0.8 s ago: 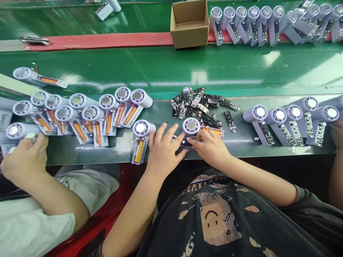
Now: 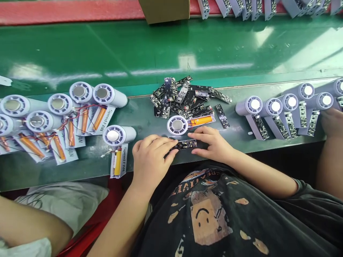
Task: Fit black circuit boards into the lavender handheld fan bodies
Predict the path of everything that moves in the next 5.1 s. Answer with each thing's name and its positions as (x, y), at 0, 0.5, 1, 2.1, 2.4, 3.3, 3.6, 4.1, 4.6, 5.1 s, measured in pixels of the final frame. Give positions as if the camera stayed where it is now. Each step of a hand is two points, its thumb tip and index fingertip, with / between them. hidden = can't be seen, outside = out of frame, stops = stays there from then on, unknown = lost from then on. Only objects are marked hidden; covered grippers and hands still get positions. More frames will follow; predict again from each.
lavender handheld fan body: (171, 146) (173, 147) (170, 149) (243, 121) (241, 118) (244, 114) stops
lavender handheld fan body: (185, 124) (185, 124) (185, 124) (182, 133) (192, 143) (192, 142) (192, 142) (192, 142) (191, 137) (193, 140)
black circuit board: (184, 145) (183, 146) (179, 147) (257, 132) (249, 130) stops
black circuit board: (222, 116) (222, 116) (222, 116) (222, 116) (222, 116) (204, 126) (207, 126) (189, 168) (169, 167) (172, 175)
left hand: (175, 147)/(177, 142) (178, 147)/(177, 142) (175, 146)/(177, 142) (175, 138)/(176, 121) (179, 145)/(191, 129) (178, 108)/(176, 95) (168, 140)/(170, 123) (193, 172)/(194, 164) (172, 167)/(175, 160) (177, 176)/(182, 172)
right hand: (191, 149)/(186, 138) (192, 148)/(191, 143) (188, 151)/(186, 138) (257, 138)/(253, 133) (247, 132)/(250, 130) (213, 125)/(204, 118) (213, 126)/(211, 125) (193, 174)/(192, 173) (194, 147)/(194, 149) (208, 153)/(207, 158)

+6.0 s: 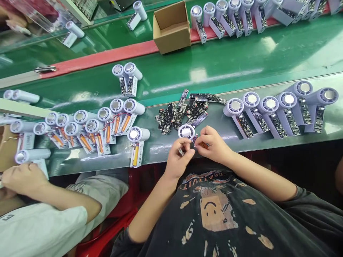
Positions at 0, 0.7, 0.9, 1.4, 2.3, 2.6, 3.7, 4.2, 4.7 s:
lavender handheld fan body: (190, 136) (191, 136) (190, 136) (190, 135) (190, 137) (190, 137) (192, 141) stops
black circuit board: (182, 151) (167, 150) (173, 151) (178, 149) (183, 152) (184, 150) (183, 156) (183, 154) (184, 152)
left hand: (190, 149)/(189, 144) (164, 155)/(158, 156) (167, 155)/(164, 155) (177, 155)/(176, 149) (184, 156)/(187, 143) (184, 155)/(188, 142) (186, 161)/(189, 152) (185, 161)/(194, 158) (186, 155)/(186, 147)
right hand: (197, 144)/(195, 146) (196, 144)/(194, 146) (195, 144)/(194, 146) (195, 144)/(193, 146) (191, 146)/(194, 151) (191, 146)/(194, 150) (198, 145)/(195, 146) (197, 137)/(197, 137) (192, 151)/(190, 152)

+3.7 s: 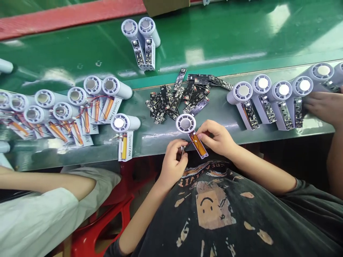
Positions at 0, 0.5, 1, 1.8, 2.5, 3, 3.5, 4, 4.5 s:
black circuit board: (182, 151) (183, 148) (184, 145) (186, 146) (187, 146) (186, 146) (186, 144) (187, 144) (183, 146)
left hand: (184, 153)/(187, 144) (183, 154)/(192, 150) (185, 148)/(185, 139) (188, 145)/(188, 143) (188, 144)/(188, 142) (190, 144)/(188, 144) (188, 145)/(186, 140) (189, 145)/(187, 140) (183, 148)/(182, 138)
right hand: (198, 136)/(194, 137) (197, 127)/(197, 127) (191, 144)/(188, 145) (192, 140)/(189, 142) (192, 141)/(195, 146) (192, 141)/(191, 145) (191, 140)/(195, 146) (191, 138)/(196, 146) (197, 143)/(193, 140)

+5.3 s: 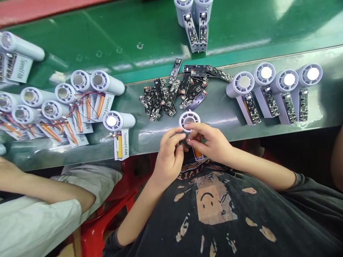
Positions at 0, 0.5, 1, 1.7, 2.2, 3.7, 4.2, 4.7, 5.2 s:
lavender handheld fan body: (192, 130) (192, 129) (191, 130) (192, 129) (193, 129) (193, 130) (189, 131) (184, 126) (187, 123)
black circuit board: (183, 143) (182, 144) (182, 142) (187, 139) (185, 142) (190, 150) (200, 147) (197, 139) (196, 129)
left hand: (180, 146)/(187, 137) (183, 142)/(186, 143) (185, 142)/(186, 138) (187, 141)/(183, 137) (185, 144)/(187, 136) (182, 172)/(185, 139) (200, 145)/(198, 134) (182, 133)/(184, 132) (184, 128)/(182, 111)
right hand: (190, 140)/(183, 133) (190, 141)/(186, 142) (190, 138)/(188, 143) (195, 137)/(196, 142) (194, 136)/(197, 141) (192, 159)/(200, 155) (197, 156)/(196, 159) (196, 145)/(196, 143) (197, 133)/(197, 136)

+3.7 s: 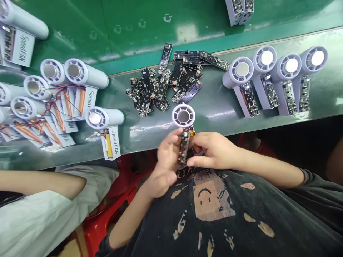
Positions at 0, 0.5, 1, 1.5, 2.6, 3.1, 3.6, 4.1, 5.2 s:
lavender handheld fan body: (187, 125) (183, 127) (178, 121) (181, 117) (185, 113) (187, 115) (186, 115) (190, 116) (190, 121)
black circuit board: (183, 148) (195, 143) (192, 134) (190, 124) (200, 122) (204, 120) (204, 120) (206, 124) (204, 123)
left hand: (175, 172)/(178, 136) (195, 141)/(193, 129) (175, 128)/(177, 128) (178, 123)/(175, 104) (182, 128)/(186, 126) (184, 130)/(187, 119) (184, 131)/(187, 120) (185, 120)/(195, 101) (192, 124)/(192, 107)
right hand: (186, 157)/(196, 152) (191, 153)/(191, 156) (190, 141)/(191, 138) (192, 128)/(192, 132) (201, 126)/(194, 118) (203, 124)/(196, 115) (206, 123)/(198, 113) (208, 127)/(200, 117) (208, 126)/(201, 117)

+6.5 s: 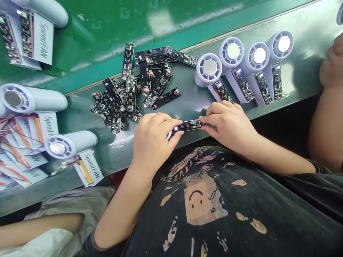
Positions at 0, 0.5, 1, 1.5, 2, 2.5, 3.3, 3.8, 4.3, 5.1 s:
lavender handheld fan body: (175, 128) (170, 131) (170, 128) (171, 130) (168, 130) (204, 102) (193, 92) stops
black circuit board: (188, 126) (186, 127) (186, 126) (187, 127) (186, 129) (215, 115) (202, 110) stops
left hand: (180, 129)/(181, 123) (174, 133)/(173, 114) (174, 131)/(177, 125) (176, 131)/(177, 122) (147, 146)/(137, 130) (174, 111)/(175, 94) (191, 131)/(198, 112) (192, 128)/(198, 109) (195, 121)/(201, 108) (194, 122)/(200, 108)
right hand: (203, 125)/(201, 124) (190, 133)/(182, 128) (192, 134)/(182, 128) (189, 132)/(184, 128) (190, 132)/(182, 131) (214, 120)/(209, 113) (210, 126)/(207, 109) (226, 105)/(223, 91) (225, 105)/(221, 91) (226, 103)/(220, 92)

